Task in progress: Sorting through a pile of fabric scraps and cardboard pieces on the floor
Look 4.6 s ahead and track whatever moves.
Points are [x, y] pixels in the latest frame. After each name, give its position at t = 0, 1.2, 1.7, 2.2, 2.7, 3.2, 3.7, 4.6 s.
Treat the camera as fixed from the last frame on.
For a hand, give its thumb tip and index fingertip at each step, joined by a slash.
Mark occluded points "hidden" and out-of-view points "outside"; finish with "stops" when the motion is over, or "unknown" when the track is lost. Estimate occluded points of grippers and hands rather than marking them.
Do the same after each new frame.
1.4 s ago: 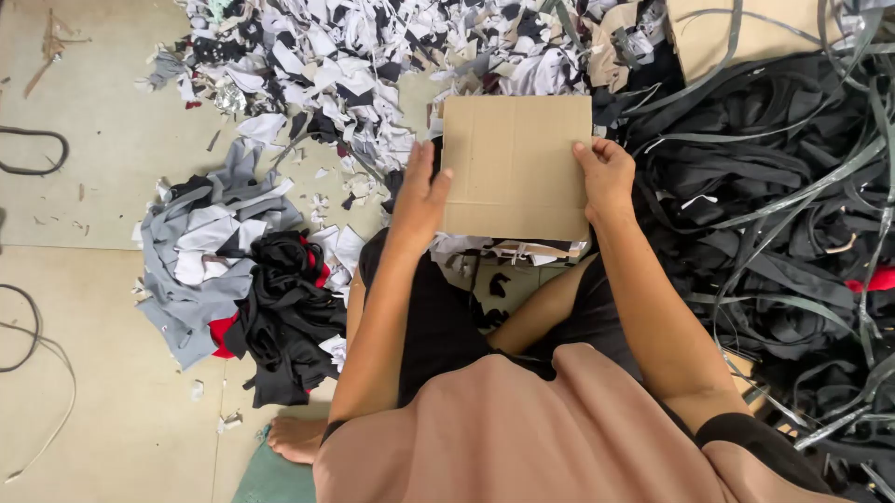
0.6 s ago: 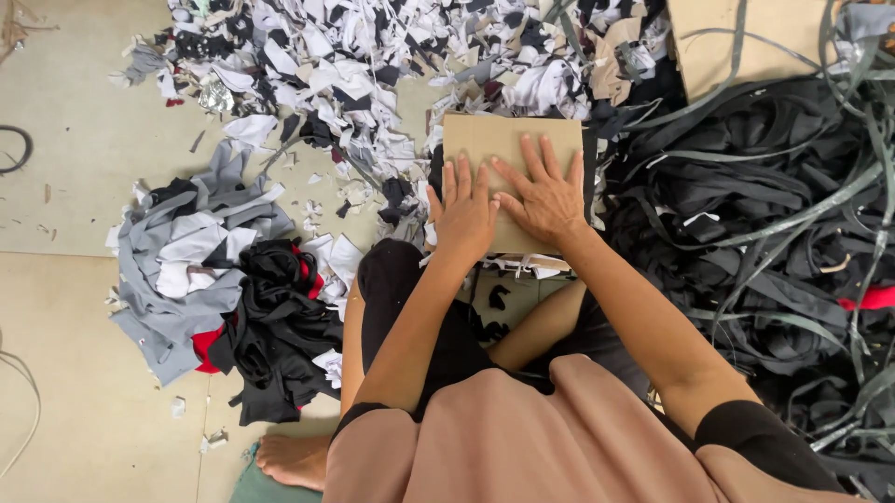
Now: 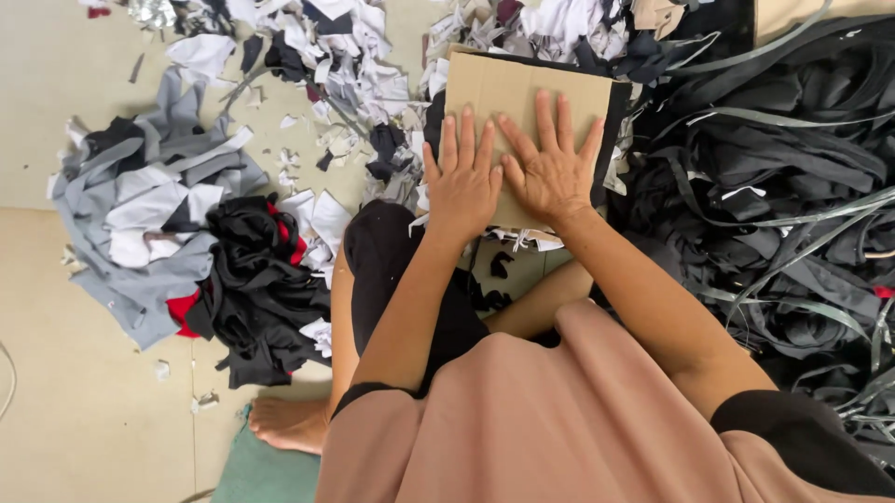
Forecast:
bundle of grey and white fabric scraps: [147, 210] [147, 210] [147, 210] [147, 210] [147, 210] [164, 247] [230, 349] [545, 318]
left hand: [499, 167]/[489, 123] [501, 191]/[479, 149] [505, 181]/[490, 144] [341, 242]/[319, 221] [182, 307]/[147, 311] [196, 309]/[181, 303] [161, 394]/[170, 351] [325, 287]/[326, 256]
right hand: [503, 155]/[502, 113] [497, 178]/[500, 135] [519, 208]/[516, 166] [397, 282]/[376, 275] [172, 253]/[86, 243] [216, 281]/[216, 287] [277, 350]/[242, 357] [572, 311]/[560, 263]

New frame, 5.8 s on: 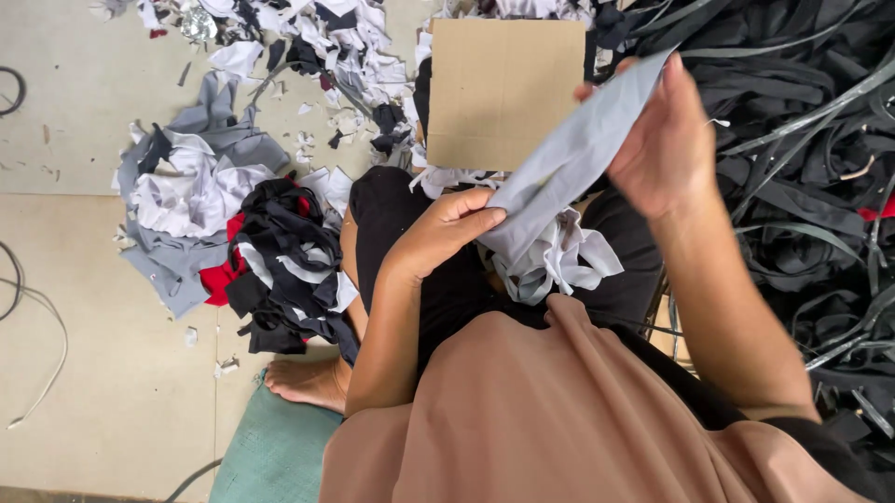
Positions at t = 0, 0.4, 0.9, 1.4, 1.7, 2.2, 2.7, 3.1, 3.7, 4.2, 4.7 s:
grey fabric piece with yellow tape: [576, 151] [519, 188] [506, 182] [539, 199] [528, 193] [522, 198] [481, 79] [541, 191] [616, 194] [528, 206] [521, 184]
left hand: [502, 213]/[518, 210] [502, 188]/[511, 177] [502, 175]/[505, 146] [492, 181]/[498, 134] [490, 176]/[504, 137] [469, 177]/[485, 144] [465, 83]/[490, 53] [470, 151]/[486, 124] [541, 208]/[555, 148] [508, 204]/[525, 177] [479, 195]/[484, 166]
right hand: [677, 60]/[619, 72] [522, 217]/[546, 205] [530, 189]/[558, 124] [585, 168]/[587, 120] [563, 172]/[562, 127] [591, 187]/[578, 135] [465, 131]/outside [524, 155]/[540, 159] [583, 154]/[569, 159] [590, 135]/[575, 180] [573, 138]/[580, 110]

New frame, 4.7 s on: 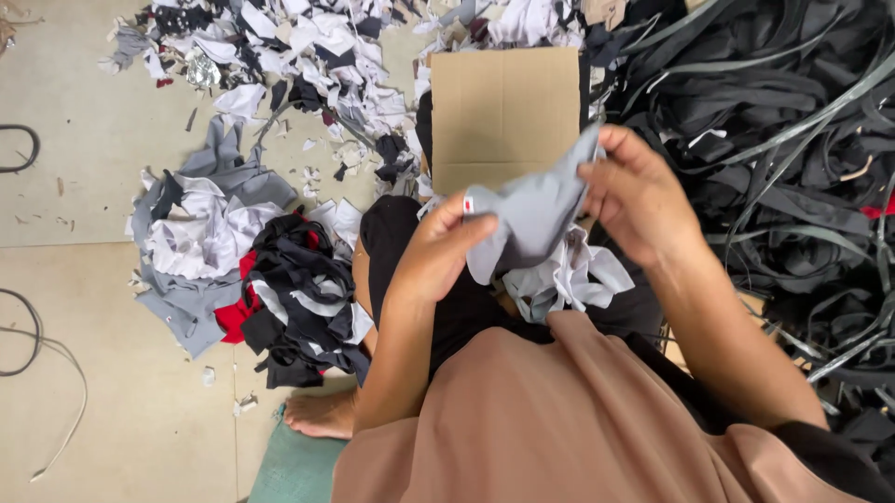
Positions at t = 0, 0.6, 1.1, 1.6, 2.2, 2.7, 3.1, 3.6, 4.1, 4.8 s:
bundle of grey and white fabric scraps: [566, 275] [566, 275] [566, 275] [566, 275] [566, 275] [566, 275] [566, 275] [554, 263] [630, 307] [630, 307]
grey fabric piece with yellow tape: [531, 212] [489, 78] [496, 122] [486, 128] [489, 136] [491, 138] [477, 125] stops
triangular white fabric piece: hidden hidden hidden hidden hidden hidden hidden hidden [668, 314] [615, 258]
left hand: [492, 228]/[495, 200] [441, 121]/[448, 117] [449, 186]/[449, 184] [439, 199]/[440, 196] [437, 206]/[436, 200] [430, 195]/[427, 186] [432, 197]/[430, 186] [482, 225]/[477, 200] [529, 241]/[528, 211] [559, 261]/[571, 226]
right hand: [580, 168]/[585, 141] [521, 115]/[519, 92] [531, 176]/[522, 153] [483, 95]/[471, 80] [462, 71]/[456, 49] [467, 50]/[471, 50] [481, 121]/[479, 87] [589, 269]/[593, 259] [639, 276]/[645, 302] [641, 237]/[628, 243]

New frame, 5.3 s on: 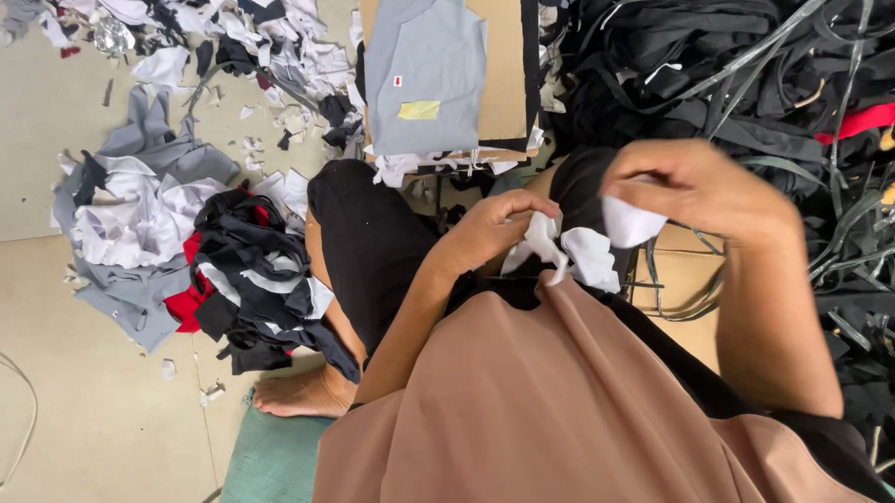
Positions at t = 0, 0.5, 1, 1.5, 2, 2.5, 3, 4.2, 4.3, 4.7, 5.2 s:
triangular white fabric piece: [629, 219] [524, 220] [512, 224] [530, 213] [587, 194] [607, 195] [552, 167] [495, 53] [487, 63] [488, 70] [488, 70]
left hand: [537, 221]/[557, 217] [525, 203]/[530, 188] [521, 193]/[528, 189] [529, 209]/[532, 191] [537, 190]/[543, 195] [548, 209]/[552, 189] [523, 171]/[544, 162] [475, 102]/[477, 89] [464, 100]/[454, 83] [470, 145]/[477, 128] [570, 208]/[584, 184]
right hand: [614, 192]/[603, 197] [520, 229]/[525, 185] [520, 202]/[524, 193] [560, 183]/[547, 176] [631, 191]/[617, 193] [634, 181]/[629, 157] [594, 168]/[574, 135] outside/[518, 3] outside [565, 134]/[558, 134] [609, 221]/[599, 211]

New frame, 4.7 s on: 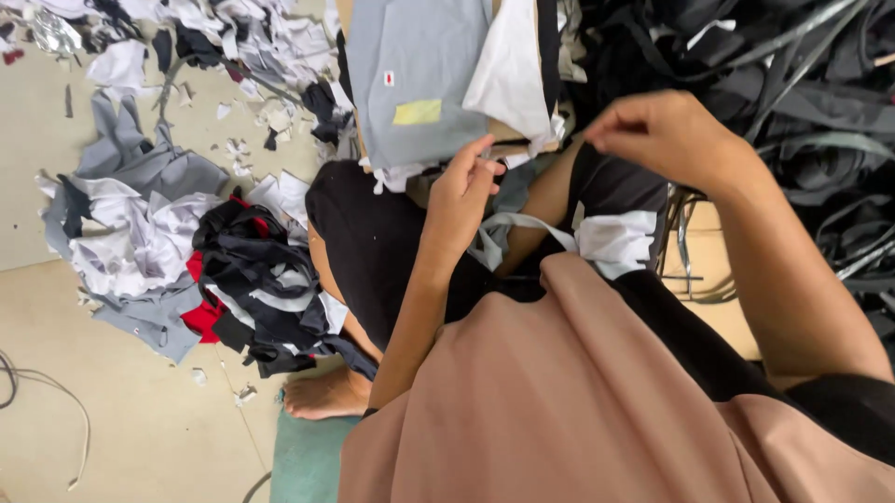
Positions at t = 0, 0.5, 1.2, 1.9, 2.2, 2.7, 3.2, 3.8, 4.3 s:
long white fabric piece: hidden [653, 281] [604, 261] [565, 126] [504, 35] [464, 34] [493, 80] stops
curved white fabric piece: hidden hidden hidden hidden hidden hidden hidden [618, 241] [578, 165]
left hand: [486, 166]/[492, 139] [605, 235]/[620, 203] [573, 222]/[581, 208] [514, 165]/[519, 132] [506, 139]/[498, 108] [487, 151]/[481, 115] [527, 193]/[532, 163] [609, 239]/[618, 221] [574, 206]/[579, 174]
right hand: [598, 142]/[589, 139] [650, 249]/[639, 237] [624, 252]/[606, 241] [596, 35]/[572, 38] outside outside [578, 144]/[578, 136] [611, 231]/[614, 224] [579, 181]/[561, 156]

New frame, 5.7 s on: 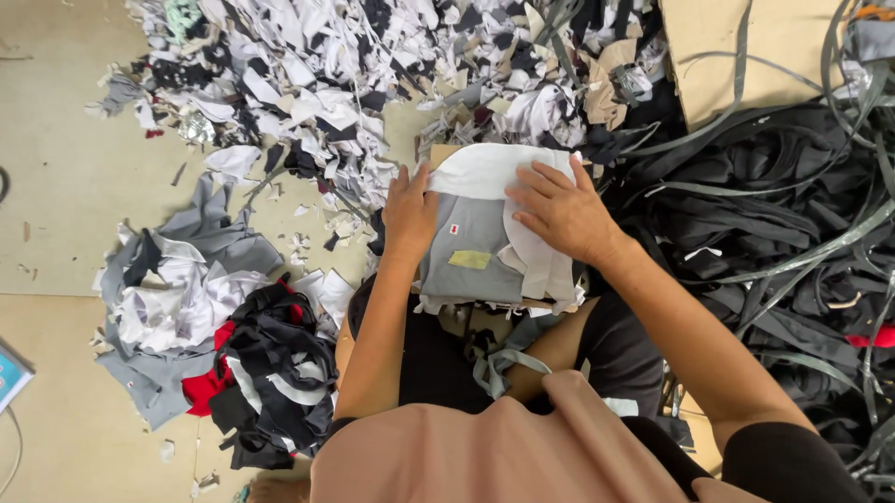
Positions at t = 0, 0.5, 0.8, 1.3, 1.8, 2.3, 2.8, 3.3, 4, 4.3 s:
curved white fabric piece: [492, 170] [506, 174] [511, 175] [491, 174] [491, 174] [491, 174] [491, 174] [491, 174] [491, 174] hidden
handful of white fabric shreds: [538, 115] [538, 115] [538, 115] [538, 115] [486, 108] [484, 113] [467, 65] outside [532, 144] [486, 227]
left hand: [431, 192]/[426, 165] [461, 204]/[440, 171] [458, 208]/[454, 177] [465, 96]/[450, 47] [496, 118]/[474, 87] [466, 138]/[437, 95] [478, 108]/[469, 68] [497, 54]/[452, 4] [504, 154]/[481, 91] [456, 245]/[445, 206]
right hand: [515, 214]/[512, 192] [473, 242]/[472, 207] [473, 246]/[465, 218] [513, 124]/[483, 77] [490, 125]/[481, 107] [485, 114]/[446, 49] [461, 72]/[455, 54] outside unknown

